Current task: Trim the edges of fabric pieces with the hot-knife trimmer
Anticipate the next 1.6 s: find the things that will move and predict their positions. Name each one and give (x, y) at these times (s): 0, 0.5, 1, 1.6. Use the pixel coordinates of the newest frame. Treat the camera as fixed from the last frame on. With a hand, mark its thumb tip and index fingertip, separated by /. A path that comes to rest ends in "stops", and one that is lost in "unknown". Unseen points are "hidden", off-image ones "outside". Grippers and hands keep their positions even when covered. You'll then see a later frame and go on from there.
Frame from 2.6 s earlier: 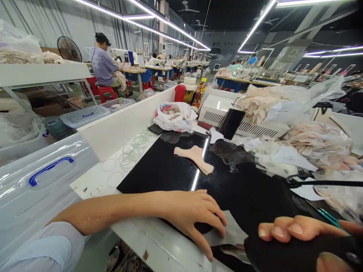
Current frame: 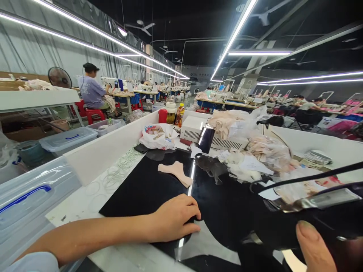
sheer curved fabric piece: (204, 243) (199, 220) (177, 179) (175, 170)
left hand: (201, 232)/(200, 222) (197, 219)/(196, 215) (177, 175)/(178, 168) (176, 165)/(179, 159)

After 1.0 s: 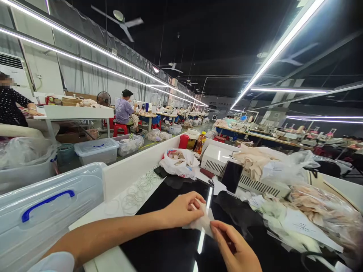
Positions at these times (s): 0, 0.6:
sheer curved fabric piece: (203, 221) (198, 206)
left hand: (203, 215)/(204, 205) (199, 200)/(203, 193)
right hand: (213, 229)/(211, 228) (205, 210)/(202, 212)

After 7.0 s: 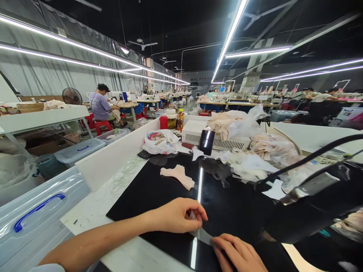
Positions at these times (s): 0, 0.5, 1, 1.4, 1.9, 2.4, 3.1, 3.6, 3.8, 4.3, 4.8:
sheer curved fabric piece: (202, 234) (194, 228) (210, 234) stops
whitish sheer fabric piece: hidden outside outside outside (360, 270) outside outside outside outside outside outside
left hand: (200, 228)/(205, 223) (195, 224)/(201, 225) (197, 217)/(205, 223) (198, 220)/(206, 226) stops

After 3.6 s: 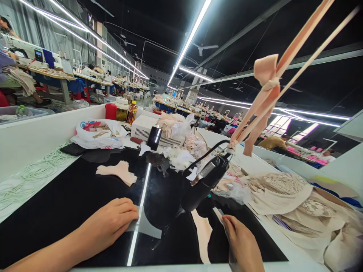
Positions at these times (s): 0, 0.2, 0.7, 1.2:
whitish sheer fabric piece: (221, 220) (221, 219) (222, 221) (229, 232)
right hand: (222, 218)/(222, 219) (221, 218)/(223, 219) (221, 218)/(223, 218) (233, 230)/(231, 229)

